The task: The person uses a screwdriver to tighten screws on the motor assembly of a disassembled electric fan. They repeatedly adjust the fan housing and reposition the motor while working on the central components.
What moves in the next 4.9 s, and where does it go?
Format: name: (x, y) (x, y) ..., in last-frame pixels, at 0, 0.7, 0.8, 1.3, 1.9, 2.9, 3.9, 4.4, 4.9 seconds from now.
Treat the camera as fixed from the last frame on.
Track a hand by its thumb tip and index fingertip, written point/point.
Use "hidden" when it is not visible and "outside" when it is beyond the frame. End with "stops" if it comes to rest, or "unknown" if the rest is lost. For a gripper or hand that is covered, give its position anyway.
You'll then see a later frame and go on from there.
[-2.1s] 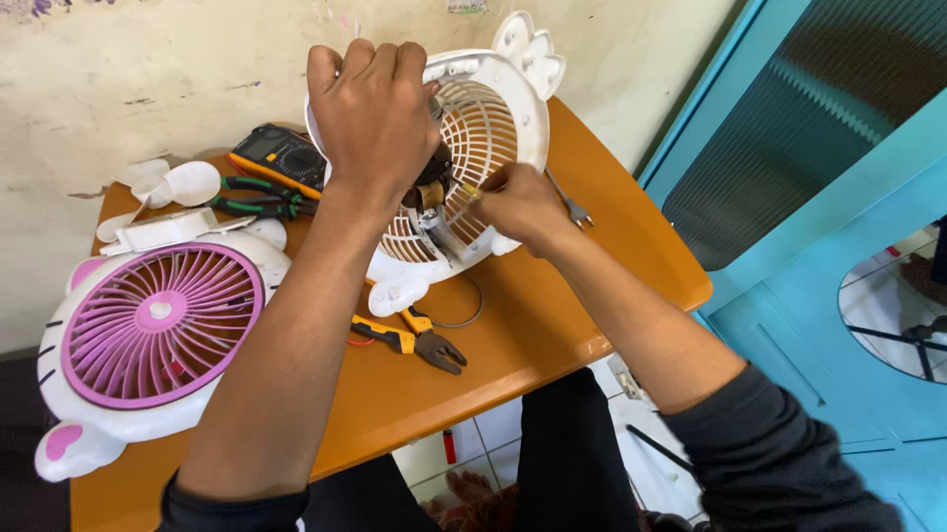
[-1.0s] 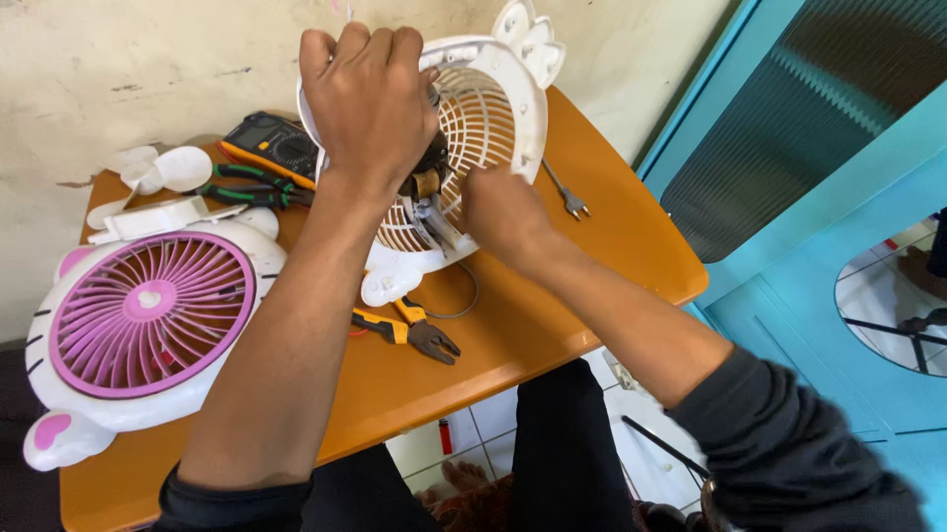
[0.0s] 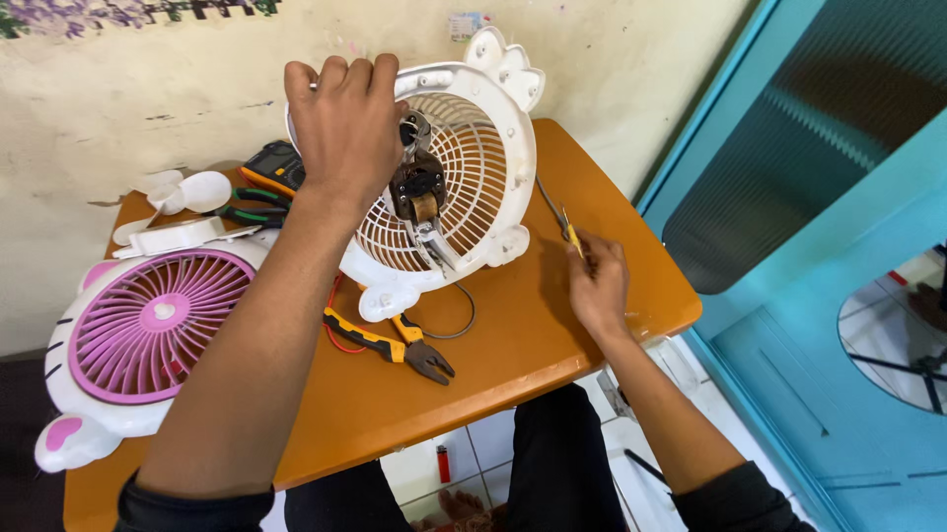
white fan housing with motor: (419, 174) (416, 182) (419, 190) (437, 233) (442, 237) (450, 241) (446, 236) stops
yellow and clear screwdriver: (573, 239) (565, 239) (563, 240) hidden hidden hidden (482, 244) (475, 255) (469, 254)
left hand: (402, 106)/(385, 82) (345, 110)/(331, 103) (344, 121)/(328, 119) (363, 181)/(343, 185) (358, 199)/(343, 204) (360, 196)/(345, 198) (361, 198)/(348, 203) (360, 199)/(352, 193) (351, 207)/(353, 195)
right hand: (567, 246)/(573, 233) (563, 247)/(569, 227) (563, 247)/(567, 228) (547, 251)/(557, 242) (542, 256)/(548, 244) (589, 250)/(595, 234) (484, 256)/(489, 237) (472, 265)/(479, 253) (475, 266)/(476, 243)

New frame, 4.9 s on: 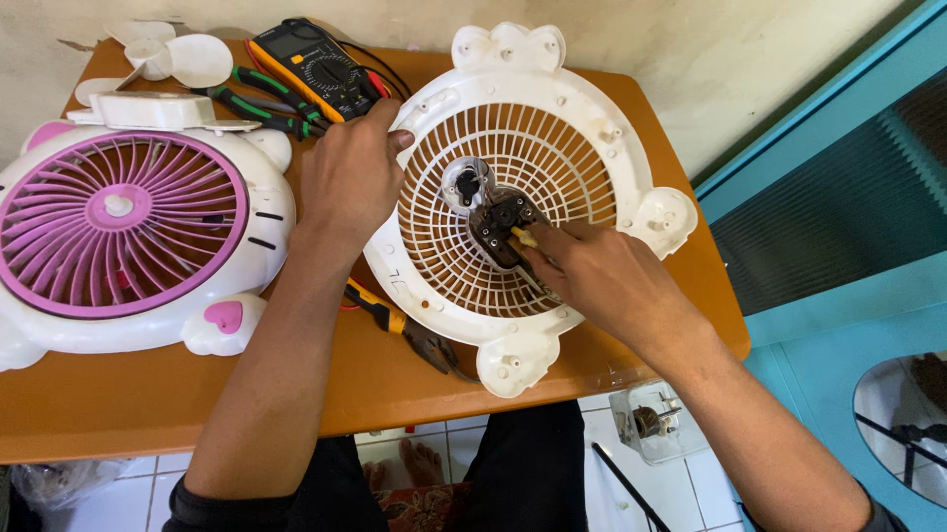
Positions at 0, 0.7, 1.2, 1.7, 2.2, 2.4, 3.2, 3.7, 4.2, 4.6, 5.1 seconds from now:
white fan housing with motor: (505, 204) (503, 208) (503, 211) (501, 206) (505, 202) (501, 202) (506, 206) (499, 205) (492, 210) (481, 206) (476, 193)
yellow and clear screwdriver: (528, 239) (542, 241) (542, 243) (535, 232) (541, 238) (533, 238) (549, 242) (533, 243) (651, 209) (667, 184) (630, 224)
right hand: (533, 258)/(540, 228) (540, 250)/(543, 231) (535, 250)/(539, 239) (537, 242)/(554, 250) (547, 237)/(551, 242) (537, 242)/(542, 244) (554, 247)/(550, 236) (535, 254)/(531, 239) (659, 212)/(649, 195) (692, 202)/(672, 187) (614, 252)/(613, 233)

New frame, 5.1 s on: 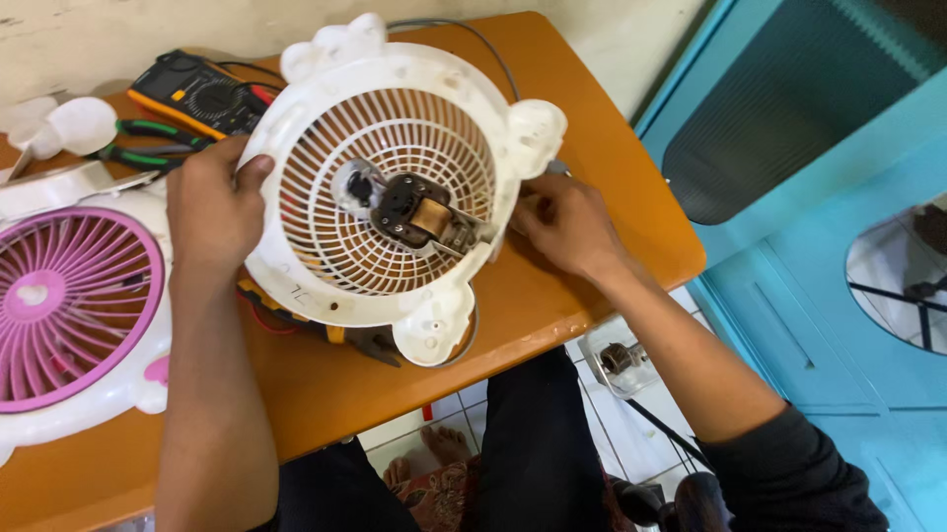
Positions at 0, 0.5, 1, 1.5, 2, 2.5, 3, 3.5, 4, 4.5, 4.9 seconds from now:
white fan housing with motor: (385, 186) (379, 174) (379, 162) (371, 166) stops
yellow and clear screwdriver: (535, 176) (523, 220) stops
metal motor rotor with shaft: (616, 358) (616, 358) (616, 358) (616, 358) (616, 358) (616, 358) (626, 361) (638, 364) (600, 370) (602, 392) (606, 379)
left hand: (266, 161)/(261, 146) (255, 167)/(238, 153) (236, 181)/(246, 163) (318, 200)/(319, 168) (362, 247)/(350, 217) (524, 338)/(523, 323) (603, 380)/(600, 370) (648, 386)/(633, 328) (607, 427)/(588, 366) (606, 445)/(600, 385) (565, 409)/(582, 370)
right hand: (527, 207)/(523, 188) (605, 192)/(604, 185) (371, 365)/(366, 350) (352, 180)/(340, 150) (484, 156)/(485, 141) (636, 327)/(638, 315) (668, 331)/(669, 314) (659, 348)/(664, 326) (635, 378)/(620, 363) (634, 376)/(614, 364) (641, 367)/(616, 365)

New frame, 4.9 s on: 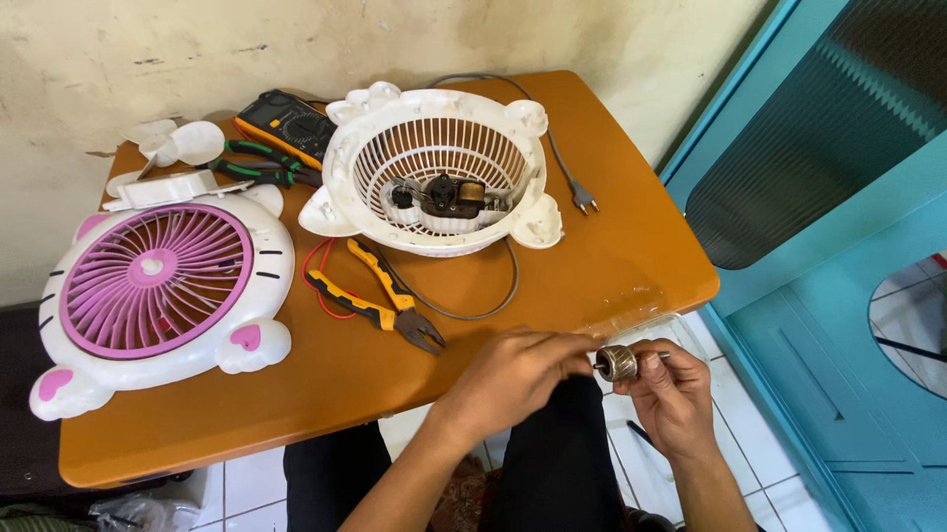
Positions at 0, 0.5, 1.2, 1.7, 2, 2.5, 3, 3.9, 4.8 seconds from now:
white fan housing with motor: (435, 170) (435, 170) (435, 170) (435, 170) (428, 160) (446, 162) (435, 164) (447, 182) (448, 196)
yellow and clear screwdriver: (559, 220) (559, 220) (559, 220) (559, 220) (559, 220) (559, 220) hidden hidden (628, 118)
metal motor rotor with shaft: (620, 362) (622, 355) (605, 352) (603, 343) (594, 337) (569, 279) (539, 245) (528, 255) hidden
left hand: (581, 372)/(597, 339) (577, 369)/(577, 348) (585, 368)/(583, 353) (495, 253)/(483, 211) (450, 262)/(452, 235) (353, 266)/(397, 245) (315, 222)/(317, 221) (452, 213)/(445, 186) (444, 235)/(455, 193)
right hand: (653, 357)/(631, 354) (657, 354)/(633, 344) (629, 361)/(620, 346) (629, 344)/(615, 333) (621, 338)/(606, 330) (596, 275)/(588, 276) (558, 248)/(561, 248) (585, 201)/(595, 205) (664, 57)/(655, 62)

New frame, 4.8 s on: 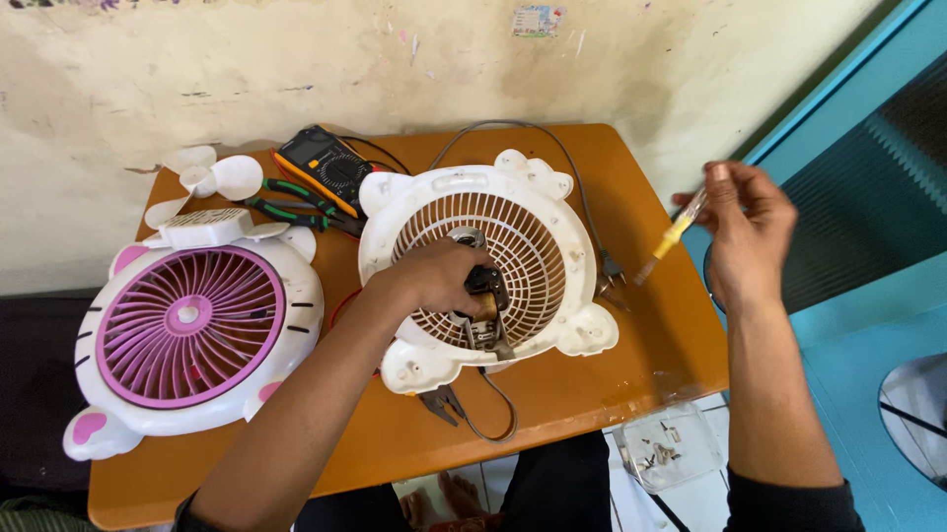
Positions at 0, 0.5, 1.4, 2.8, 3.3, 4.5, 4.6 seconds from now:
yellow and clear screwdriver: (673, 233) (565, 220) (517, 255) (495, 270) (493, 274) (505, 257) (501, 266)
left hand: (474, 316)/(486, 269) (480, 315)/(494, 276) (484, 307)/(496, 281) (484, 308)/(495, 290) (477, 310)/(502, 285) (476, 306)/(487, 289) (477, 306)/(494, 288)
right hand: (715, 176)/(704, 176) (581, 202)/(576, 185) (532, 233)/(518, 230) (511, 249)/(496, 250) (543, 204)/(530, 253) (495, 235)/(490, 257) (488, 247)/(490, 254)

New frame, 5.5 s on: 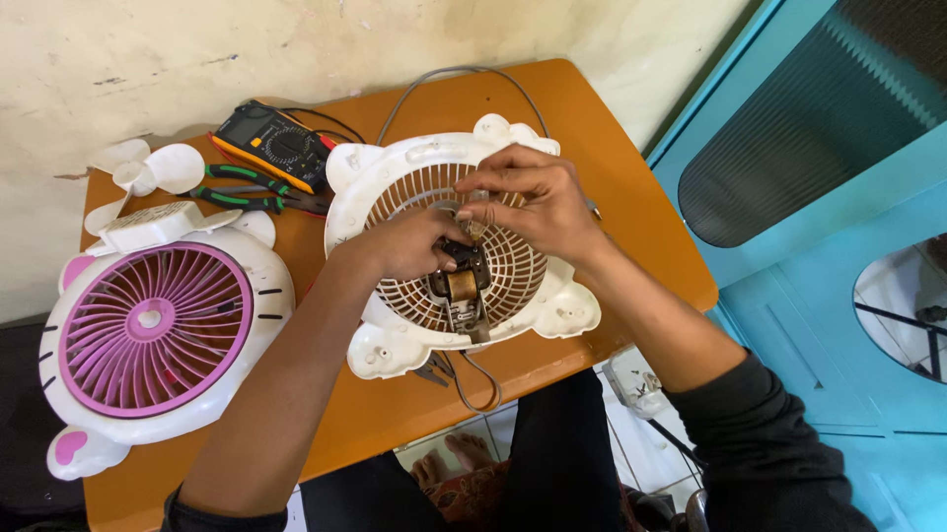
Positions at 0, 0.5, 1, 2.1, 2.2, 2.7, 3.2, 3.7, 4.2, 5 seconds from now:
right hand: (464, 218)/(459, 188) (487, 208)/(474, 184) (477, 215)/(470, 190) (458, 219)/(455, 192) (463, 223)/(455, 197) (464, 217)/(457, 197) (460, 221)/(455, 195) (479, 220)/(471, 188) (472, 213)/(462, 187) (476, 208)/(475, 176)

